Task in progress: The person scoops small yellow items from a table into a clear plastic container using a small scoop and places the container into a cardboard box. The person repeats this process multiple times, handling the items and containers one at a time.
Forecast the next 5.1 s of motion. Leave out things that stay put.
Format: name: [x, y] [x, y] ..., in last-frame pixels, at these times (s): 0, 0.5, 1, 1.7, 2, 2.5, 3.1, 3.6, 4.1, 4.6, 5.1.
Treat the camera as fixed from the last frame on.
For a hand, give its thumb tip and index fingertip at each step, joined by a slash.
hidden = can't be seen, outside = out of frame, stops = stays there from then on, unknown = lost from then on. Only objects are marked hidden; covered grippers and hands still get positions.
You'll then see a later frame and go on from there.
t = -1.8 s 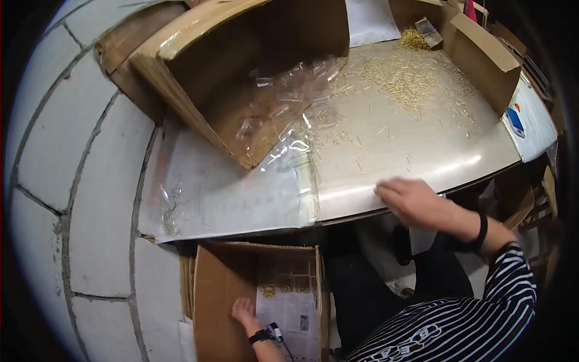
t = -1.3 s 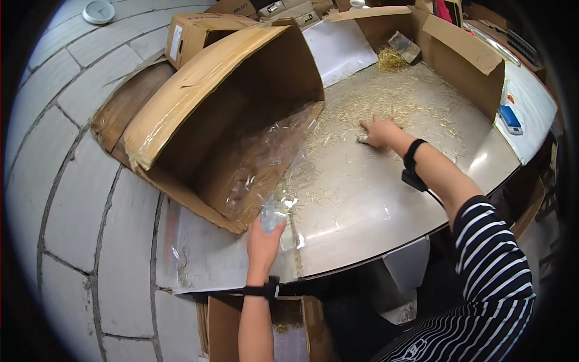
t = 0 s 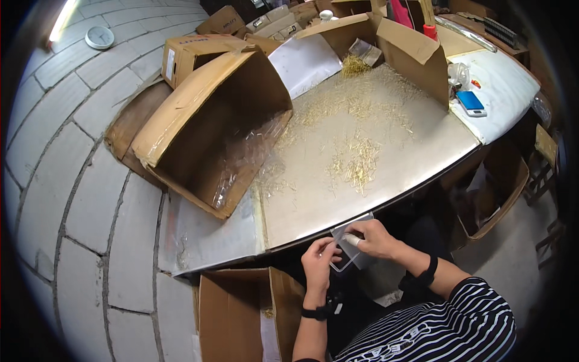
clear plastic container: [345, 249] [345, 293] [373, 271] [374, 275] [366, 285] [362, 283] [368, 278] [375, 272] [373, 283] [363, 274] [363, 272]
loose gold pins: [356, 161] [362, 165] [349, 217] [341, 156] [341, 156] [341, 156] [340, 189] [347, 129] stops
left hand: [333, 242]/[334, 239] [331, 286]/[340, 283] [352, 260]/[366, 257] [356, 265]/[370, 264] [354, 272]/[366, 272] [346, 271]/[360, 270] [351, 267]/[363, 267] [358, 259]/[369, 257] [363, 272]/[372, 272] [351, 265]/[360, 260] [350, 267]/[360, 256]
right hand: [347, 238]/[345, 232] [380, 155]/[392, 140] [371, 232]/[368, 209] [385, 270]/[374, 261] [380, 282]/[366, 276] [375, 275]/[360, 269] [351, 202]/[342, 188] [354, 238]/[342, 225] [400, 263]/[391, 256] [373, 285]/[363, 269] [364, 277]/[353, 257]

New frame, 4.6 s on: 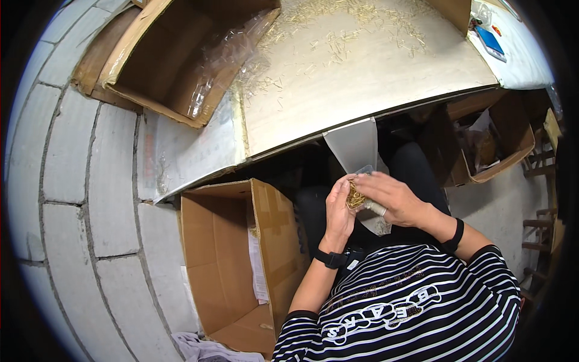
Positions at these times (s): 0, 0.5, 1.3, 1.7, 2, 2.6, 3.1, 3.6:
clear plastic container: [358, 194] [360, 191] [353, 187] [356, 185] [358, 186] [356, 180] [360, 186] [359, 186]
left hand: [344, 181]/[354, 175] [343, 183]/[355, 171] [358, 203]/[343, 171] [340, 187]/[347, 174] [336, 183]/[349, 174] [334, 179]/[344, 169] [340, 181]/[352, 173] [334, 182]/[348, 172]
right hand: [370, 208]/[359, 188] [360, 198]/[348, 171] [372, 176]/[368, 176] [373, 174]/[374, 181] [369, 181]/[374, 184] [365, 204]/[359, 195] [372, 191]/[366, 181] [370, 197]/[349, 185]

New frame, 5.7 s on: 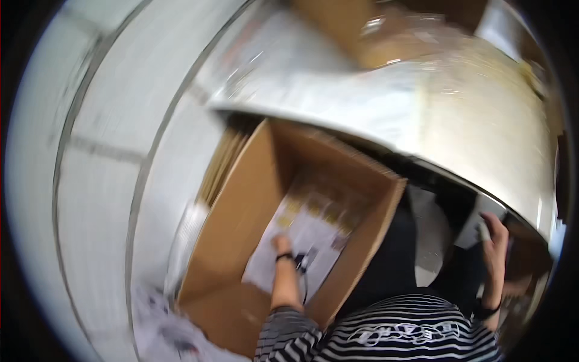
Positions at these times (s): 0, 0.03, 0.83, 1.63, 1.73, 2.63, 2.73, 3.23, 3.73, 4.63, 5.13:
clear plastic container: hidden hidden [439, 66] [449, 119] [449, 109] [425, 246] [434, 247] [440, 243] [440, 253] [455, 246] [457, 250]
loose gold pins: hidden hidden [472, 78] [504, 159] [501, 147] [490, 145] [492, 164] [552, 141] stops
left hand: [280, 231]/[281, 229] [279, 233]/[280, 231] [448, 92]/[440, 85] [450, 121]/[432, 114] [451, 119]/[434, 114] [422, 239]/[425, 228] [433, 231]/[438, 226] [436, 224]/[443, 228] [431, 230]/[438, 237] [452, 230]/[454, 230] [454, 233]/[458, 234]
right hand: [480, 226]/[480, 216] [481, 223]/[482, 213] [458, 82]/[460, 67] [515, 159]/[524, 148] [506, 147]/[514, 137] [478, 161]/[480, 140] [479, 176]/[481, 153] [487, 251]/[490, 239] [453, 261]/[452, 246] [458, 264]/[466, 245] [466, 251]/[470, 225]

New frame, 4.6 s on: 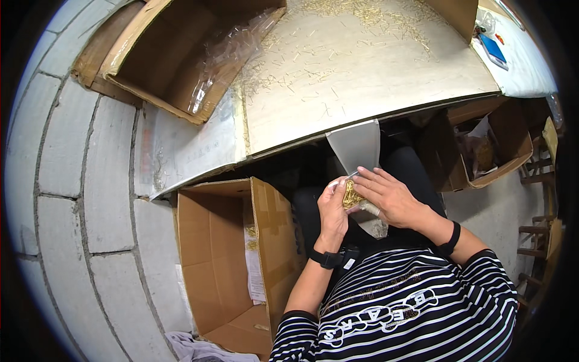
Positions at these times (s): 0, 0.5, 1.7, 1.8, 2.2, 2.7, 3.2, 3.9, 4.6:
clear plastic container: [352, 192] [356, 193] [348, 198] [343, 192] [351, 189] [352, 194] [352, 199] [353, 190] [325, 208]
left hand: [340, 180]/[348, 178] [338, 182]/[351, 179] [336, 185]/[346, 178] [333, 183]/[342, 176] [332, 182]/[343, 176] [338, 183]/[348, 178] [339, 185]/[348, 180] [335, 185]/[345, 178] [306, 201]/[320, 198]
right hand: [367, 205]/[357, 185] [363, 190]/[357, 165] [362, 204]/[346, 184] [362, 206]/[350, 188] [373, 202]/[370, 170] [368, 208]/[361, 203] [358, 207]/[353, 197] [366, 183]/[370, 188] [341, 112]/[337, 95]

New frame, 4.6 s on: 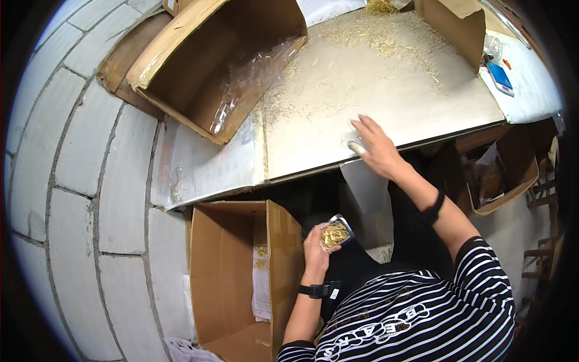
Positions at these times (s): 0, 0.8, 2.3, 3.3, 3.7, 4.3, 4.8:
clear plastic container: [335, 233] [376, 229] [276, 276] [260, 275] stops
clear plastic container: hidden hidden hidden [255, 134] [280, 120] [283, 129] [343, 226]
loose gold pins: [380, 43] [380, 43] hidden [295, 86] [362, 97] [369, 120] [364, 131]
left hand: [317, 226]/[330, 224] [364, 214]/[377, 216] [282, 280]/[283, 283] [261, 139]/[255, 136] [289, 129]/[279, 120] [280, 129]/[276, 130] [336, 223]/[337, 216]
right hand: [355, 145]/[352, 129] [412, 209]/[406, 198] [362, 232]/[353, 225] [288, 101]/[287, 85] [367, 119]/[354, 102] [359, 117]/[356, 102] [357, 128]/[351, 111]

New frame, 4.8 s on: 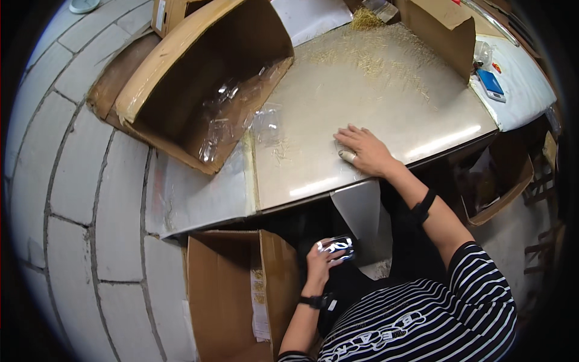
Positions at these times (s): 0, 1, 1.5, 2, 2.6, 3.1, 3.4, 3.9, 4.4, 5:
clear plastic container: [337, 249] [365, 250] [363, 247] [361, 244] [370, 240] [360, 250] [359, 249] [360, 244] [360, 238] [352, 231]
loose gold pins: [354, 156] [376, 66] [289, 152] [328, 169] [371, 68] stops
left hand: [330, 247]/[331, 239] [350, 232]/[364, 233] [355, 240]/[360, 237] [348, 235]/[357, 233] [353, 228]/[366, 226] [343, 239]/[357, 238] [347, 235]/[358, 233] [345, 238]/[354, 233] [350, 248]/[352, 227] [325, 237]/[346, 221]
right hand: [346, 152]/[340, 135] [375, 249]/[365, 238] [303, 169]/[295, 162] [329, 171]/[318, 162] [379, 229]/[364, 220] [373, 255]/[367, 228] [372, 252]/[358, 239] [376, 228]/[369, 219] [374, 227]/[367, 211] [357, 251]/[356, 240]

